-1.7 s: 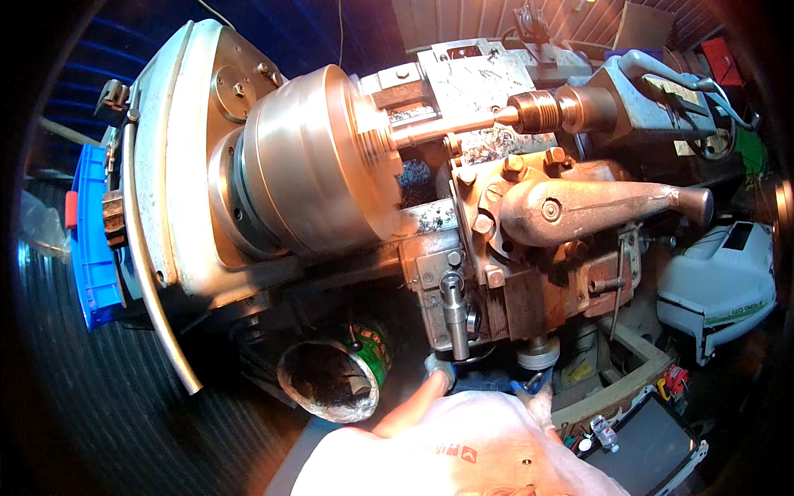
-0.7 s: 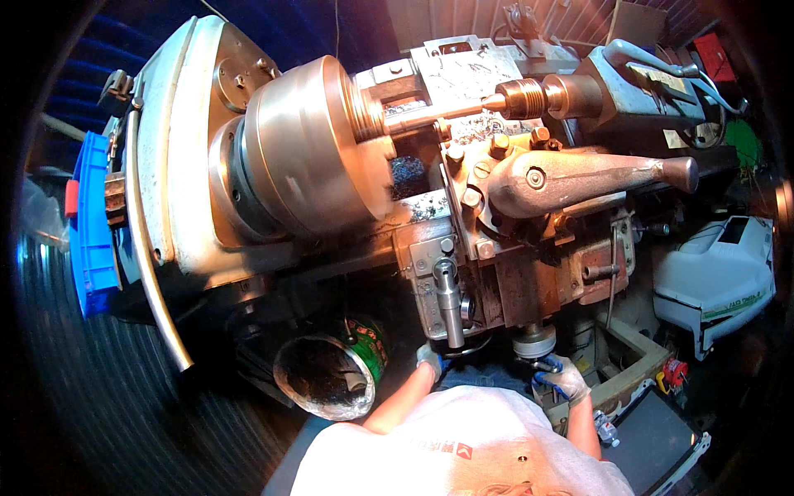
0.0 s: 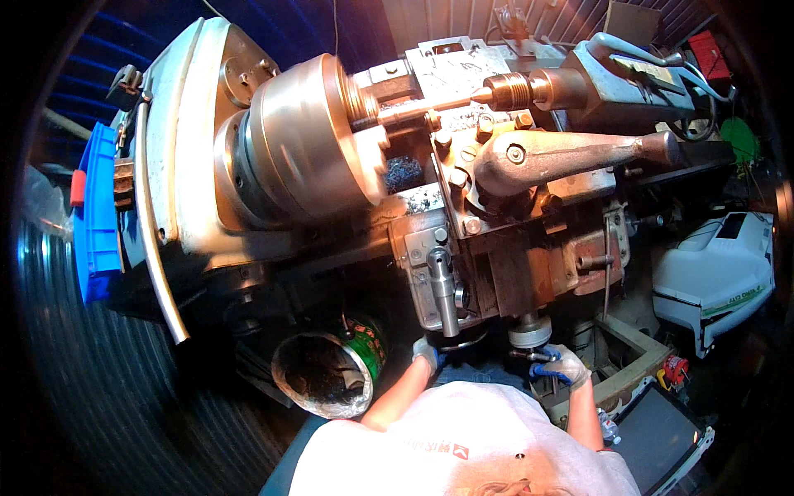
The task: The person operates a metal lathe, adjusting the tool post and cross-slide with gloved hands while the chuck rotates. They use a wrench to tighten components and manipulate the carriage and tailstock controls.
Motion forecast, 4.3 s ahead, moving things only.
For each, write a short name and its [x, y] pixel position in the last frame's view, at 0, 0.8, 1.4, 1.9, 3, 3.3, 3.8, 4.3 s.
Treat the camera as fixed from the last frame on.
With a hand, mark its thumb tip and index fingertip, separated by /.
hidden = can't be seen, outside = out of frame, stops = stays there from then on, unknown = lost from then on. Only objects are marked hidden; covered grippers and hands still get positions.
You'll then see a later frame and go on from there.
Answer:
left hand: [448, 337]/[448, 333] [426, 328]/[436, 322] [437, 324]/[448, 320] [434, 345]/[427, 343] [533, 357]/[532, 342] [533, 355]/[517, 350] [534, 358]/[511, 356] [534, 356]/[519, 350]
right hand: [540, 370]/[531, 357] [541, 369]/[528, 354] [541, 370]/[534, 363] [538, 366]/[534, 344] [544, 356]/[550, 337] stops

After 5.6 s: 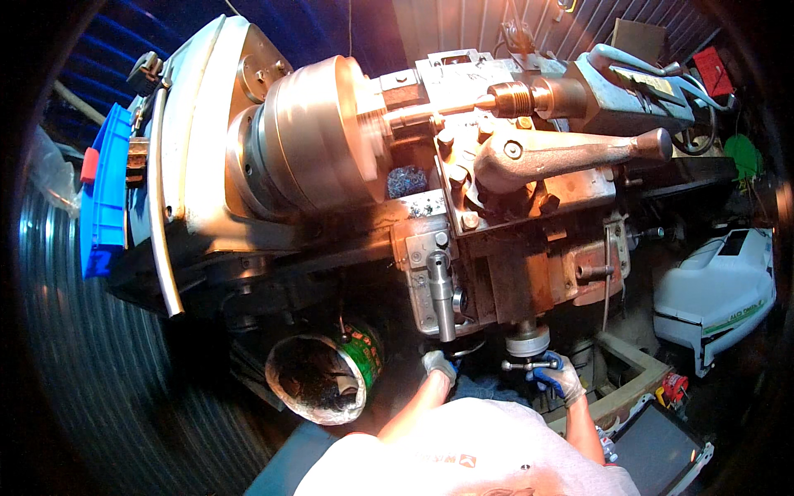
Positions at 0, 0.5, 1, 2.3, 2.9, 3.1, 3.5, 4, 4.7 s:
left hand: [442, 347]/[443, 347] [418, 340]/[426, 335] [433, 331]/[444, 328] [425, 336]/[437, 331] [428, 351]/[435, 350] [436, 341]/[444, 339] [436, 349]/[438, 342] [438, 359]/[439, 351] [437, 359]/[438, 353]

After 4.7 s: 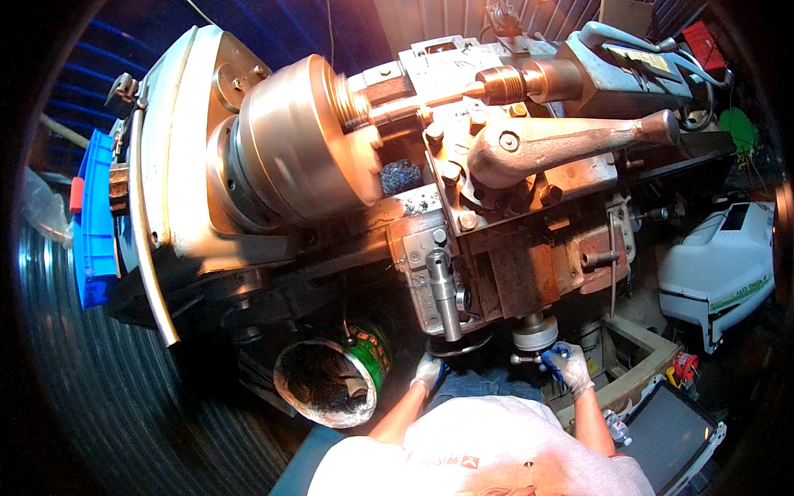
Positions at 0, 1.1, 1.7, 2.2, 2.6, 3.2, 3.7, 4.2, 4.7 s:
left hand: [445, 354]/[446, 348] [451, 358]/[453, 355] [457, 351]/[461, 357] [469, 351]/[470, 356] [477, 348]/[479, 356] [492, 346]/[497, 348] [499, 358]/[498, 361] [503, 352]/[503, 356] [506, 348]/[505, 352]

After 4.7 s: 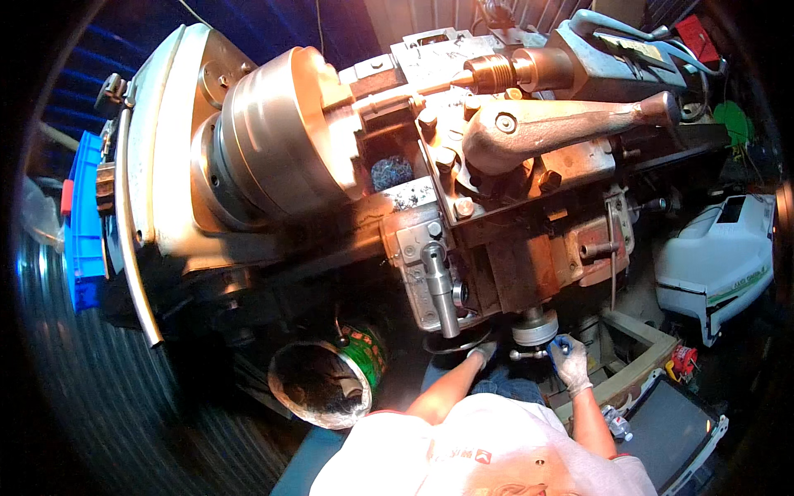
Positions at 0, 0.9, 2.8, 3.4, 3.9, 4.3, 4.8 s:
left hand: [503, 345]/[503, 348] [498, 356]/[499, 354] [437, 331]/[446, 327] [440, 330]/[449, 327] [444, 337]/[447, 334] [423, 333]/[431, 330] [444, 341]/[447, 334]

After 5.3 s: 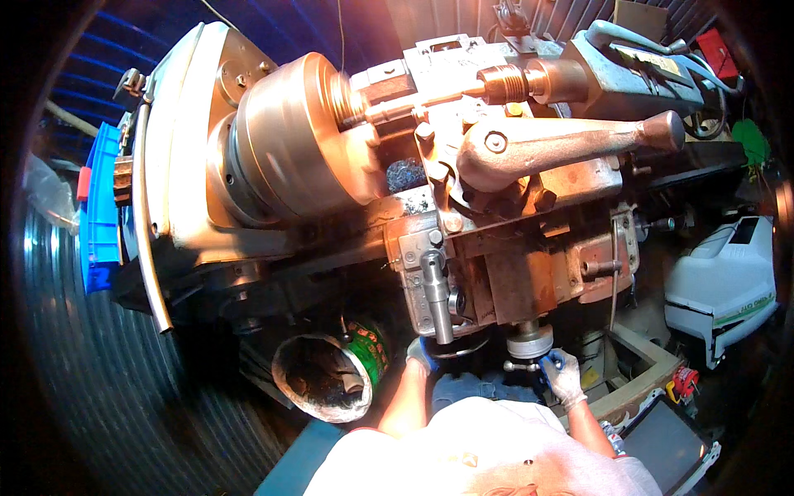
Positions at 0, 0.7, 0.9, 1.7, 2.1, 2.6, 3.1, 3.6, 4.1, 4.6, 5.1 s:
left hand: [444, 338]/[452, 330] [432, 332]/[441, 331] [428, 329]/[440, 330] [437, 336]/[450, 329] [450, 356]/[444, 349] [459, 357]/[463, 358] [461, 356]/[467, 352] [456, 346]/[470, 345] [483, 353]/[487, 348] [494, 352]/[496, 357] [502, 354]/[500, 356]
right hand: [542, 362]/[546, 364] [542, 361]/[546, 363] [542, 362]/[546, 362] [545, 361]/[548, 360] [545, 359]/[549, 357] [544, 358]/[549, 354] stops

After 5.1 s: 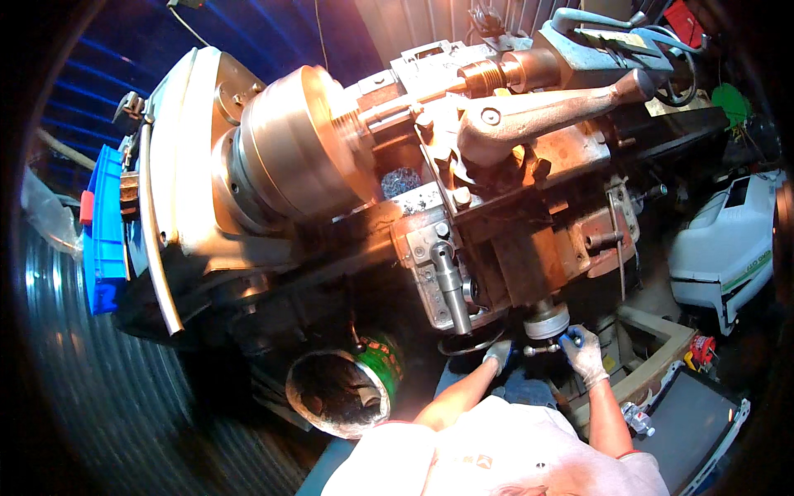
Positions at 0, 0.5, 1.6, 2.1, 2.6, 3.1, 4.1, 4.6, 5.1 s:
cross-slide crank handle with dial: [548, 346] [547, 346] [547, 341] [553, 340] [555, 346] [556, 335] [536, 330] [485, 328] [543, 349]
thin spindle control lever: [355, 335] [355, 335] [355, 335] [357, 331] [369, 324] [369, 324] [383, 338] stops
left hand: [517, 348]/[515, 351] [520, 348]/[524, 354] [428, 356]/[423, 350] [372, 332]/[353, 331] [385, 335]/[373, 337] [387, 337]/[374, 336] [399, 352]/[399, 346] [467, 402]/[459, 386] [512, 360]/[500, 348]
right hand: [561, 341]/[568, 334] [561, 339]/[567, 332] [515, 359]/[521, 368] [536, 349]/[542, 346] [529, 369]/[539, 371] [543, 342]/[548, 347] [512, 363]/[514, 365] [514, 354]/[521, 345] [539, 391]/[537, 376]

